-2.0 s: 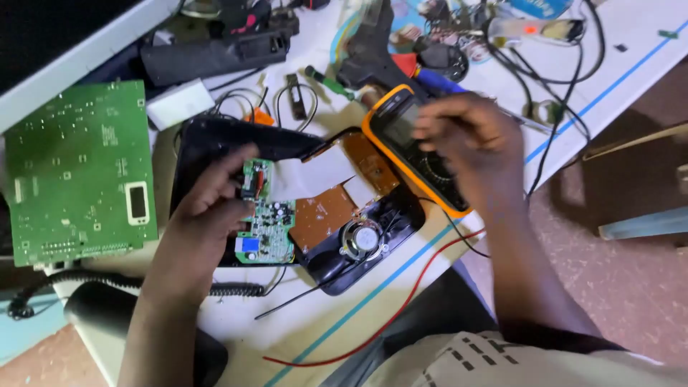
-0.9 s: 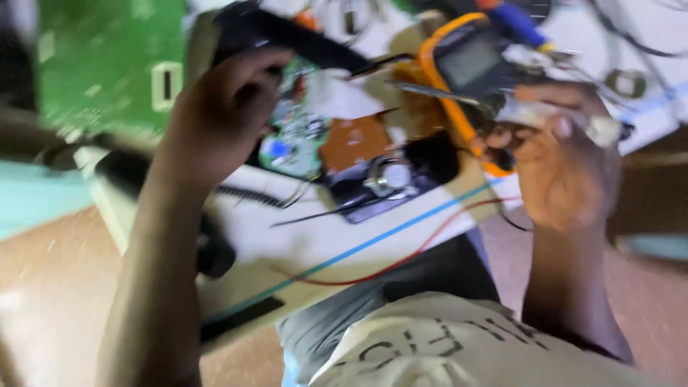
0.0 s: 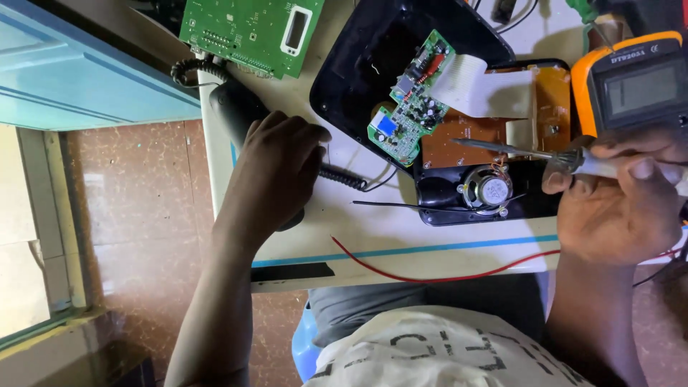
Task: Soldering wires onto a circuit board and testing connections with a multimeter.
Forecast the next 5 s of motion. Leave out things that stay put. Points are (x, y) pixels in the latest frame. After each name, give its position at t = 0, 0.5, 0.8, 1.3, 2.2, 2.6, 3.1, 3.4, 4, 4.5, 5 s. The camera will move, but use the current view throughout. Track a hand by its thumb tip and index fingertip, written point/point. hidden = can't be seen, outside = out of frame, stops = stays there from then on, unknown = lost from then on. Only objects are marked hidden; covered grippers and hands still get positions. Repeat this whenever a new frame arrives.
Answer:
soldering iron with white handle: (591, 163) (574, 170) (567, 173) (544, 163) (544, 168) (545, 167) (541, 170) (541, 172) stops
black coiled handset cord: (328, 173) (328, 173) (328, 173) (328, 173) (328, 173) (328, 173) (328, 173) (336, 167) (311, 104) (276, 106) (268, 102)
left hand: (315, 148)/(325, 144) (324, 150)/(327, 155) (316, 161)/(331, 144) (318, 161)/(318, 165) (329, 155)/(342, 134) (311, 163)/(330, 157) (308, 156)/(318, 153) (314, 153)/(313, 163) (336, 159)/(346, 133) (326, 138)/(324, 139) (326, 129)/(317, 148)
right hand: (636, 160)/(611, 156) (597, 178)/(580, 162) (594, 182)/(570, 162) (559, 177)/(546, 153) (563, 185)/(550, 163) (566, 184)/(552, 161) (561, 182)/(547, 159) (564, 186)/(551, 161) stops

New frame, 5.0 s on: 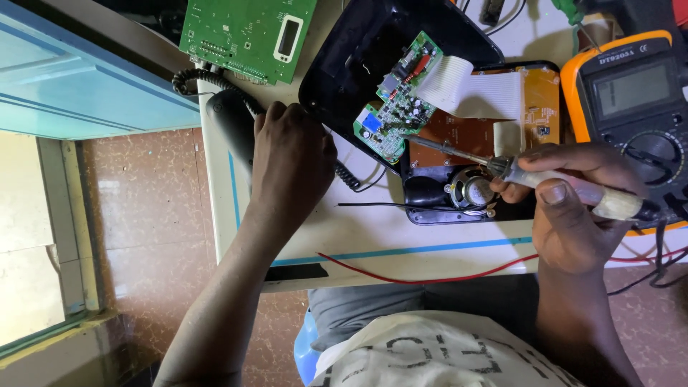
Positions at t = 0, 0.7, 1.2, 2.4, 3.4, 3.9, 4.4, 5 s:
soldering iron with white handle: (525, 173) (522, 175) (523, 174) (535, 159) (519, 149) (509, 146) (511, 148) (503, 148)
short piece of solder wire: hidden hidden hidden (345, 147) (347, 83) (347, 50) (363, 57) (364, 56)
black coiled handset cord: (256, 108) (274, 129) stops
left hand: (318, 133)/(309, 152) (312, 146)/(311, 160) (324, 142)/(315, 154) (326, 177)/(324, 177) (366, 107)/(358, 104) (373, 120)/(369, 115) (375, 120)/(369, 113) (376, 124)/(372, 118)
right hand: (550, 187)/(537, 163) (546, 185)/(535, 163) (547, 185)/(532, 162) (559, 176)/(553, 151) (535, 164)/(533, 142) (521, 164)/(527, 139) (522, 165)/(526, 140) (514, 167)/(522, 142)

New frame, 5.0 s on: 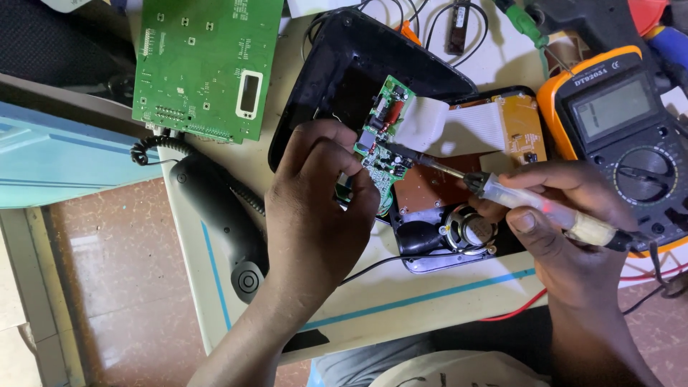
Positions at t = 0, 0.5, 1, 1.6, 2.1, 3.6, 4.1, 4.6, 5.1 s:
soldering iron with white handle: (500, 191) (502, 191) (504, 189) (498, 198) (498, 197) (495, 200) (495, 202) stops
right hand: (517, 214)/(518, 181) (522, 214)/(520, 180) (524, 215)/(512, 179) (499, 218)/(510, 196) (510, 219)/(514, 190) (508, 221)/(511, 195) (506, 229)/(506, 201) (509, 228)/(511, 200) (511, 230)/(515, 206)

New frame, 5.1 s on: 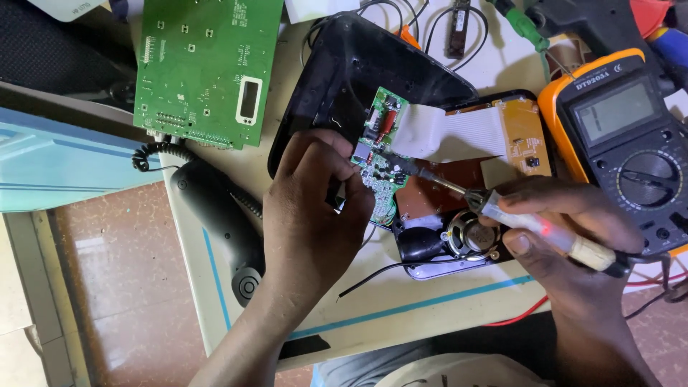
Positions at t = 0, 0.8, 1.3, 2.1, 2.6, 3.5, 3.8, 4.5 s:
soldering iron with white handle: (498, 210) (484, 221) (470, 232) (460, 238) (459, 239) (460, 239) (462, 238) (487, 231)
right hand: (510, 235)/(515, 210) (478, 241)/(482, 224) (472, 255)/(462, 247) (448, 257)/(449, 260) (453, 261)/(446, 260) (456, 264)/(447, 259) (457, 262)/(449, 258) (492, 261)/(481, 258)

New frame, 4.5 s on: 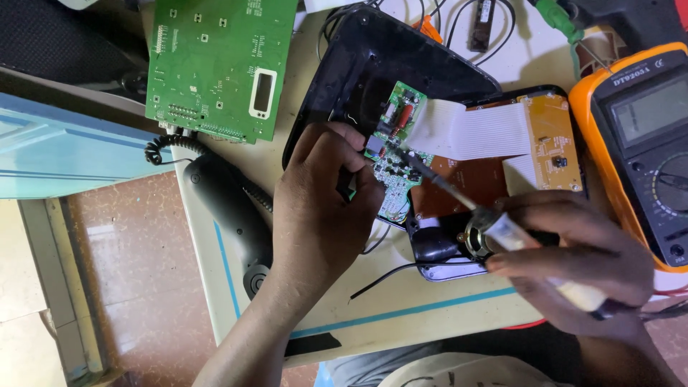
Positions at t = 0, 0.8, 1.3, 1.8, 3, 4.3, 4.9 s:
soldering iron with white handle: (503, 232) (492, 224) (481, 234) (492, 233) (525, 227) outside outside
left hand: (363, 179)/(360, 176) (364, 178)/(359, 174) (364, 178)/(357, 176) (363, 179)/(359, 176) (364, 180)/(361, 181) (356, 159)/(363, 162) (382, 166)/(385, 169)
right hand: (508, 264)/(496, 260) (483, 246)/(483, 231) (480, 244)/(459, 247) (491, 253)/(481, 247) (530, 255)/(519, 232) outside outside

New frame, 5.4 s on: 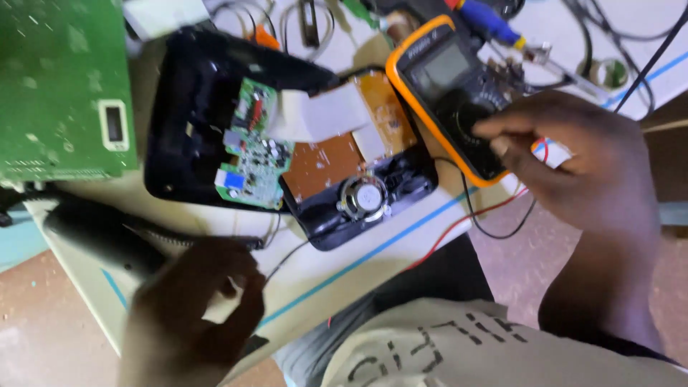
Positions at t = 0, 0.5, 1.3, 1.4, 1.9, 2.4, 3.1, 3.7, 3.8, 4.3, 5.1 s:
red multimeter lead: (446, 231) (452, 226) (404, 184) (392, 178) (384, 313) (403, 236) (366, 231) (348, 226) (349, 231) (369, 227) (361, 213)
black multimeter lead: (344, 223) (344, 223) (344, 223) (344, 223) (344, 223) (341, 226) (311, 202) (312, 215) (315, 216) (318, 173) (307, 167)
left hand: (250, 276)/(253, 286) (244, 277)/(247, 275) (255, 273)/(260, 270) (246, 276)/(252, 250) (344, 295)/(352, 292) (269, 255)/(275, 253) (227, 166)/(234, 167) (257, 174)/(244, 186) (263, 175)/(251, 185) (232, 142)/(224, 154) (237, 155)/(233, 155)
right hand: (497, 137)/(482, 124) (386, 288)/(380, 295) (417, 206)/(397, 175) (403, 199)/(380, 171) (359, 253)/(331, 219) (337, 154)/(307, 154) (294, 134)/(308, 129) (295, 146)/(271, 131) (282, 156)/(278, 152) (310, 113)/(289, 113) (272, 127)/(276, 119)

